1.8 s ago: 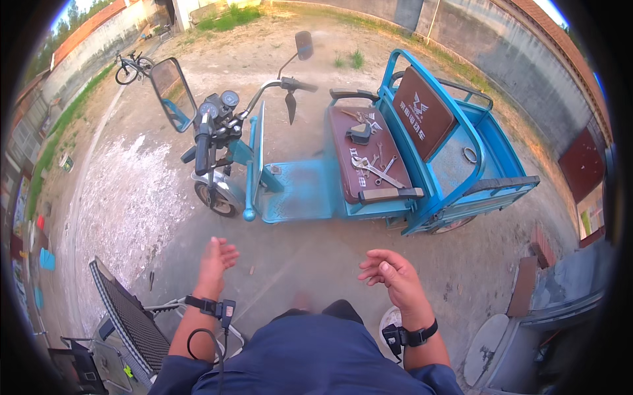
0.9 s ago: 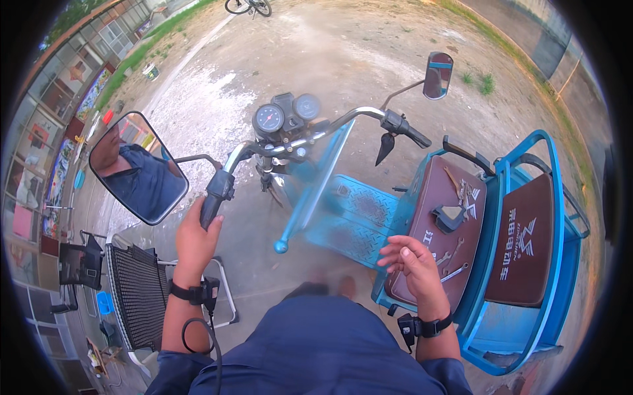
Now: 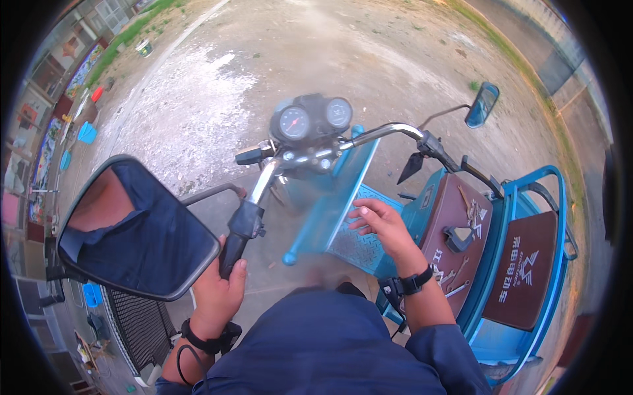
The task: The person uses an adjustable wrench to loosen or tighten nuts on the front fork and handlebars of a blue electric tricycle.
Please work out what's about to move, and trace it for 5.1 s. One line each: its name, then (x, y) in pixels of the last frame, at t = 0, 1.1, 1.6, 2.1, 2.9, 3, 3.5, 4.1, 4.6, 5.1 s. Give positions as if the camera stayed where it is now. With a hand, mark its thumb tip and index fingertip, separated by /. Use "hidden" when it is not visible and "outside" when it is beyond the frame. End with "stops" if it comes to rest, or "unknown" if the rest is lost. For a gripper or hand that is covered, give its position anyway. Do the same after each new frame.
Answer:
large silver adjustable wrench: hidden (434, 287) (437, 288) (426, 244) (347, 202) stops
left hand: (239, 265)/(222, 240) (190, 264)/(177, 248) (216, 274)/(200, 255) (230, 271)/(211, 251) (229, 279)/(211, 257) (229, 280)/(211, 257) stops
right hand: (361, 208)/(353, 204) (431, 293)/(438, 286) (432, 294)/(439, 288) (426, 249)/(430, 238) (343, 191)/(340, 197) (343, 190)/(339, 196) (341, 186)/(337, 193) (341, 185)/(338, 185) (339, 177)/(336, 187) (340, 177)/(338, 187)

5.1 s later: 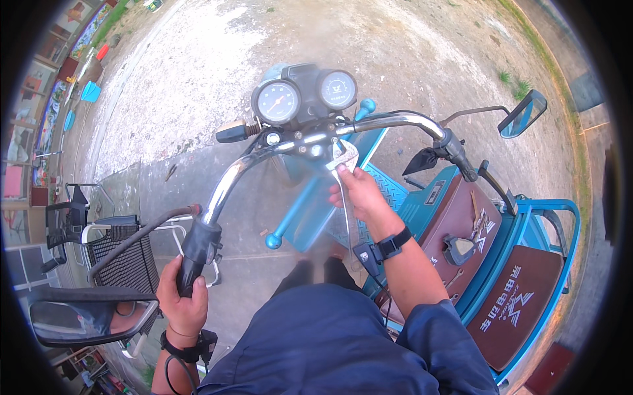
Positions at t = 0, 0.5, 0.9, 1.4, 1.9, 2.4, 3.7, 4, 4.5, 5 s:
large silver adjustable wrench: (344, 193) (353, 193) (354, 193) (303, 198) (292, 192) (310, 198) (304, 198) (342, 201) (360, 195) (364, 192)
right hand: (340, 166)/(337, 175) (345, 165)/(343, 174) (347, 166)/(346, 174) (322, 162)/(310, 168) (320, 157)/(304, 160) (327, 162)/(314, 169) (324, 158)/(312, 165) (339, 165)/(335, 173) (345, 163)/(344, 173) (349, 163)/(345, 170)

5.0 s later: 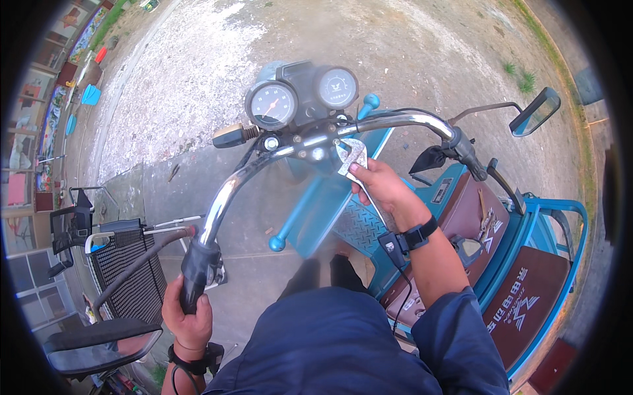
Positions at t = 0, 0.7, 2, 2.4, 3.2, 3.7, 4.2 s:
large silver adjustable wrench: (368, 195) (368, 195) (364, 195) (366, 194) (354, 197) (356, 199) (368, 204)

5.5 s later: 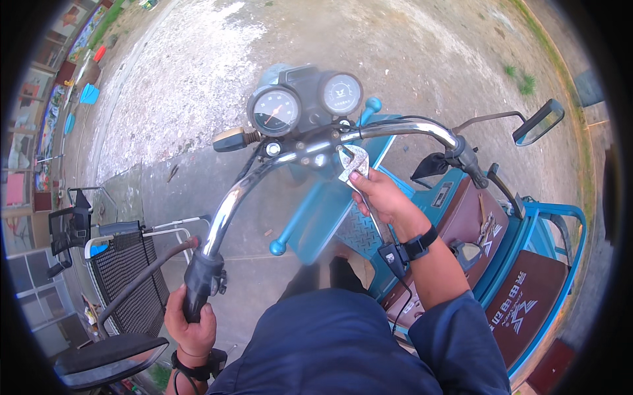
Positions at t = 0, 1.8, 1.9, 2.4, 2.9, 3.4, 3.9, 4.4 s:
large silver adjustable wrench: (366, 202) (371, 201) (370, 200) (373, 197) (397, 167) (363, 207) (355, 206) (388, 173)
right hand: (351, 174)/(349, 182) (360, 205)/(366, 206) (360, 208)/(367, 210) (368, 205)/(374, 207) (402, 183)/(410, 176) (358, 216)/(358, 223) (348, 211)/(348, 215) (388, 184)/(393, 185)

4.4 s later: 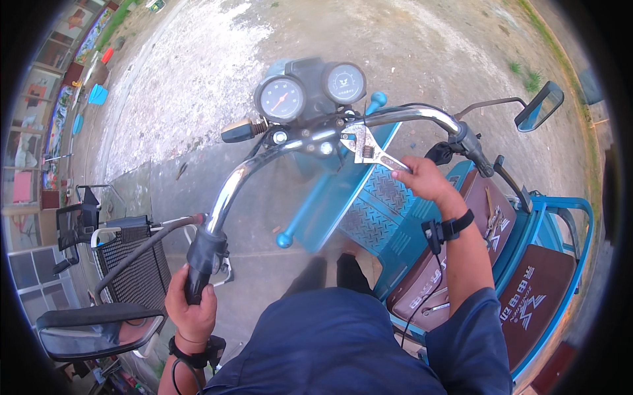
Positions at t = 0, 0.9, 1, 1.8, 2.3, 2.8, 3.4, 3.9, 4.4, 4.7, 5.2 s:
large silver adjustable wrench: (392, 163) (349, 186) (338, 187) (325, 179) (381, 160) (391, 215) (336, 316) (208, 339) (189, 320) (187, 313) (207, 333)
left hand: (206, 290)/(184, 268) (207, 287)/(186, 266) (207, 287)/(186, 265) (208, 288)/(186, 266) (206, 289)/(185, 267) (210, 285)/(189, 263) (207, 292)/(188, 271) (231, 354)/(218, 310) (165, 320)/(174, 311) (162, 301)/(173, 301) (185, 321)/(195, 321)
right hand: (392, 173)/(398, 175) (341, 188)/(340, 195) (330, 188)/(329, 193) (319, 176)/(315, 183) (378, 169)/(382, 175) (388, 221)/(393, 231) (344, 330)/(353, 321) (230, 350)/(240, 333) (273, 321)/(269, 302) (348, 165)/(354, 160) (341, 123)/(353, 121)

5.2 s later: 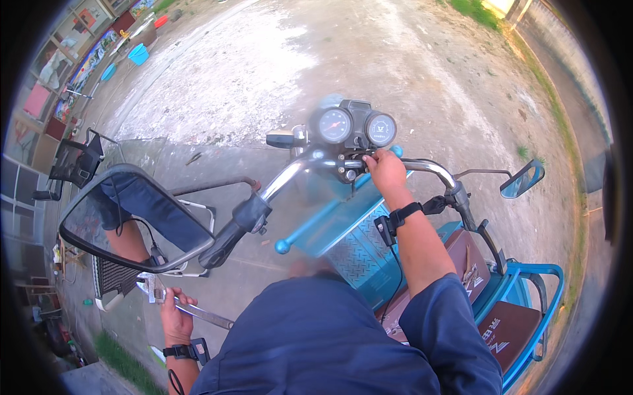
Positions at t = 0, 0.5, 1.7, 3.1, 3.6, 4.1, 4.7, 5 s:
large silver adjustable wrench: (185, 307) (190, 308) (252, 275) (329, 228) (334, 226) (342, 227) (297, 242) (286, 243)
left hand: (167, 288)/(177, 292) (173, 290)/(184, 293) (267, 276)/(263, 274) (333, 199)/(338, 206) (336, 194)/(342, 198) (339, 194)/(346, 203) (311, 218)/(310, 212) (302, 217)/(302, 214)
right hand: (366, 160)/(375, 162) (364, 159)/(374, 162) (338, 262)/(333, 256) (329, 234)/(325, 229) (334, 232)/(329, 229) (345, 234)/(338, 234) (338, 177)/(346, 176) (339, 176)/(347, 174)

